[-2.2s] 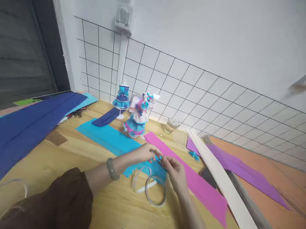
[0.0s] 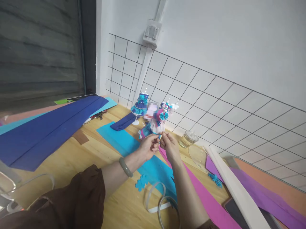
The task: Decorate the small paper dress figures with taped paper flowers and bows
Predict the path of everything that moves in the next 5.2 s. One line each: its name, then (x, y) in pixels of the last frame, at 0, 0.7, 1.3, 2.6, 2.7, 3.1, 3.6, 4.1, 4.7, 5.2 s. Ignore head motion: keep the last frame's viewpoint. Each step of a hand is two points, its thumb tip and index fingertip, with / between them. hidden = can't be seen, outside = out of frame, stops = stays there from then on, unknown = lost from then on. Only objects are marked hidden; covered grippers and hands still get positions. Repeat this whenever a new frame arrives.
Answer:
right hand: (163, 132)/(161, 135) (163, 133)/(160, 135) (161, 132)/(159, 136) (151, 165)/(152, 169) (153, 164)/(152, 168) (162, 145)/(159, 147) (158, 132)/(159, 138) (159, 131)/(161, 139) (160, 133)/(159, 138) (160, 133)/(158, 136)

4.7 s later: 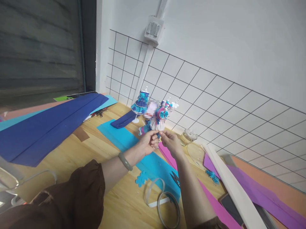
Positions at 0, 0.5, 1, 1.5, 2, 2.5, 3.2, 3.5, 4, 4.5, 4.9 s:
small blue paper flower: hidden hidden hidden hidden (145, 173) (147, 169) (163, 144) (166, 143) (168, 142) (158, 133) (156, 131)
left hand: (159, 131)/(155, 134) (159, 131)/(153, 136) (157, 131)/(154, 136) (157, 131)/(155, 134) (157, 130)/(154, 135) (157, 130)/(153, 136) (158, 130)/(159, 136) (168, 141)/(162, 136) (167, 140)/(162, 135) (155, 127)/(155, 136) (153, 126)/(154, 135)
right hand: (160, 131)/(159, 136) (161, 131)/(158, 134) (161, 132)/(160, 137) (158, 147)/(160, 153) (150, 175)/(148, 177) (152, 168)/(152, 171) (166, 147)/(164, 149) (168, 146)/(166, 148) (169, 143)/(169, 140) (162, 134)/(167, 128) (160, 131)/(166, 127)

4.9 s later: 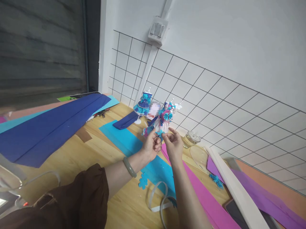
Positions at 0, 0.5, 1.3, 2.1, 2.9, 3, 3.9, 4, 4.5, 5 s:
left hand: (156, 128)/(157, 137) (155, 127)/(157, 137) (163, 134)/(157, 141) (168, 137)/(162, 138) (155, 127)/(156, 139) (158, 128)/(154, 140) (155, 128)/(154, 140) (159, 129)/(154, 139) (161, 131)/(156, 138) (164, 133)/(157, 138)
right hand: (163, 133)/(169, 129) (163, 132)/(170, 128) (170, 108)/(169, 105) (172, 109)/(168, 107) (175, 110)/(171, 110) stops

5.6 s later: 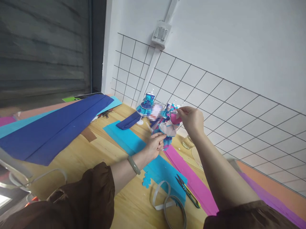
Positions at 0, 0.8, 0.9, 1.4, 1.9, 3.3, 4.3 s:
roll of white tape with loose tail: (175, 212) (175, 212) (175, 212) (175, 212) (175, 212) (175, 212) (180, 205)
black and yellow thread snips: (188, 191) (188, 191) (188, 191) (188, 191) (188, 191) (183, 184) (186, 183)
left hand: (168, 135)/(162, 137) (166, 135)/(164, 132) (166, 135)/(164, 132) (164, 129)/(160, 136) (167, 133)/(161, 136) (159, 131)/(159, 134) (183, 187)/(181, 181)
right hand: (180, 110)/(177, 113) (178, 110)/(179, 113) (178, 110)/(179, 113) (179, 110)/(178, 113) (179, 110)/(177, 112) (173, 180)/(171, 177) (180, 187)/(178, 189)

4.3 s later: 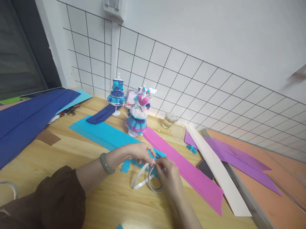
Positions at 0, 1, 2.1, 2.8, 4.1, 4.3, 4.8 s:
roll of white tape with loose tail: (156, 179) (156, 177) (155, 173) (156, 171) (156, 174) stops
black and yellow thread snips: (160, 159) (160, 158) (162, 159) (165, 163) (161, 162) (161, 162) (163, 168)
left hand: (157, 163)/(156, 159) (158, 159)/(157, 157) (158, 156)/(157, 155) (159, 161)/(159, 155) (158, 164)/(164, 153) (156, 164)/(162, 147) (154, 169)/(158, 149)
right hand: (156, 163)/(155, 166) (158, 162)/(155, 164) (164, 161)/(160, 160) (167, 163)/(163, 165) (160, 162)/(158, 159) (159, 163)/(159, 156) (159, 171)/(159, 161)

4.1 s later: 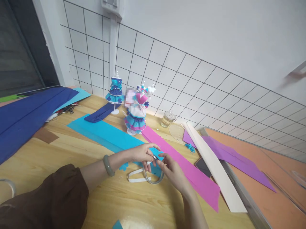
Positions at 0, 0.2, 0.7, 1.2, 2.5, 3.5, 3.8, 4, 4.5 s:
black and yellow thread snips: (159, 160) (159, 160) (161, 166) (167, 163) (160, 164) hidden hidden hidden hidden
left hand: (156, 162)/(162, 151) (154, 162)/(160, 145) (153, 167)/(156, 148) (157, 157)/(155, 143) (144, 136)/(149, 130) (138, 119)/(136, 121) (138, 118)/(136, 121) (139, 118)/(137, 120) (140, 117)/(139, 119)
right hand: (158, 160)/(157, 157) (157, 161)/(157, 154) (157, 169)/(157, 159) (164, 163)/(164, 165) (149, 130)/(149, 133) (140, 118)/(140, 117) (140, 118)/(139, 117) stops

